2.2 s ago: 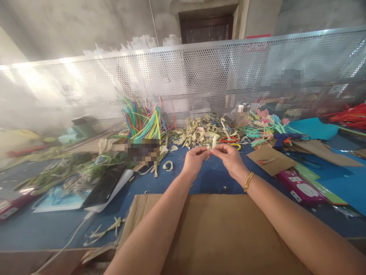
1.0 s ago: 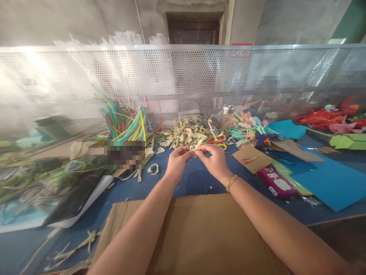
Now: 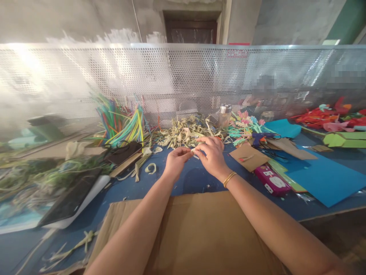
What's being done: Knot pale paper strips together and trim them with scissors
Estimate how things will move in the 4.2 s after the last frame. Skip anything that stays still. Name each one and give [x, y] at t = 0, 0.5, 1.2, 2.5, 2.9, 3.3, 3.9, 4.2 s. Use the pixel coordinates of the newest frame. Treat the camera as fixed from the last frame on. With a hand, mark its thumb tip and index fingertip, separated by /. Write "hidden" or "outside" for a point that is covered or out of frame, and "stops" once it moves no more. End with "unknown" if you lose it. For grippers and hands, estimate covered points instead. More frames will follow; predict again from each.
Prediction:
right hand: [195, 151]/[196, 154] [195, 154]/[198, 157] [198, 159]/[199, 161] [196, 153]/[198, 155] [196, 154]/[198, 155] [193, 154]/[196, 155] [192, 159]/[193, 152] [194, 156]/[197, 152]

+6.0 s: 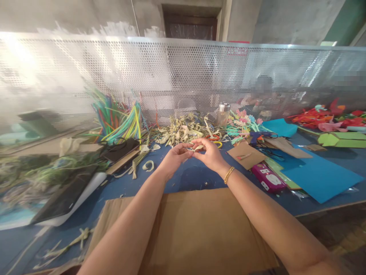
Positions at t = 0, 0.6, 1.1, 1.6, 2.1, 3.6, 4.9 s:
left hand: [195, 152]/[194, 148] [195, 152]/[191, 147] [192, 150]/[189, 147] [195, 153]/[192, 156] [197, 157]/[193, 155] [190, 149]/[187, 147] [189, 152]/[186, 147]
right hand: [191, 153]/[192, 143] [193, 150]/[194, 154] [194, 149]/[197, 154] [194, 148]/[198, 153] [196, 145]/[200, 137] [188, 154]/[193, 161] [185, 163]/[191, 168]

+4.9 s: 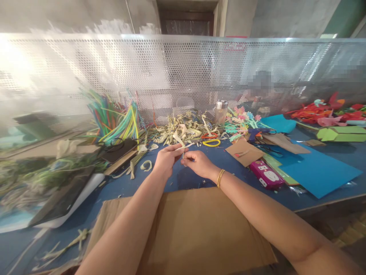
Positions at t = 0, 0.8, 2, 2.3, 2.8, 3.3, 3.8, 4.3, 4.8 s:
left hand: [185, 150]/[182, 146] [186, 145]/[185, 141] [188, 149]/[185, 146] [190, 150]/[188, 148] [190, 150]/[186, 150] [191, 151]/[188, 156] [192, 151]/[189, 154] [189, 150]/[187, 152] [191, 149]/[191, 152]
right hand: [182, 162]/[188, 167] [193, 147]/[194, 151] [188, 150]/[188, 150] [189, 147]/[192, 148] [189, 148]/[193, 148] [191, 147]/[193, 149] [191, 145]/[193, 148] [190, 146]/[190, 148] [192, 144]/[194, 147]

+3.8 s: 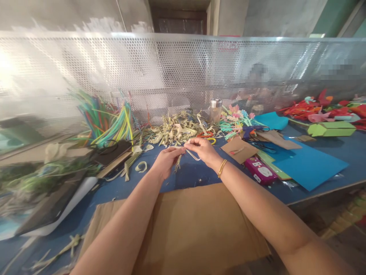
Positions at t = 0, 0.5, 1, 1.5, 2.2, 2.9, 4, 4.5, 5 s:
left hand: [187, 150]/[184, 153] [184, 150]/[182, 152] [186, 148]/[186, 151] [182, 147]/[180, 148] [182, 145]/[180, 146] [186, 149]/[183, 147] [186, 152]/[182, 153] [189, 151]/[185, 156] [184, 149]/[181, 153]

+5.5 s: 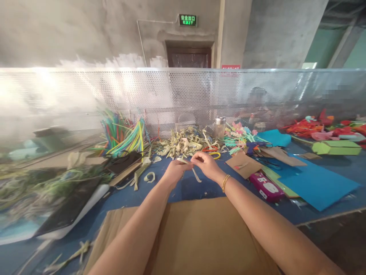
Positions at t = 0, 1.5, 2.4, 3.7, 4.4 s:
wide pale paper strip: hidden [182, 140] [185, 159] [173, 151] [172, 146]
red and yellow scissors: [212, 153] [212, 153] [212, 153] [209, 154] [212, 137]
right hand: [192, 160]/[193, 163] [187, 144]/[182, 142] [189, 163]/[191, 164] [212, 155]/[208, 152] [210, 133]/[207, 135]

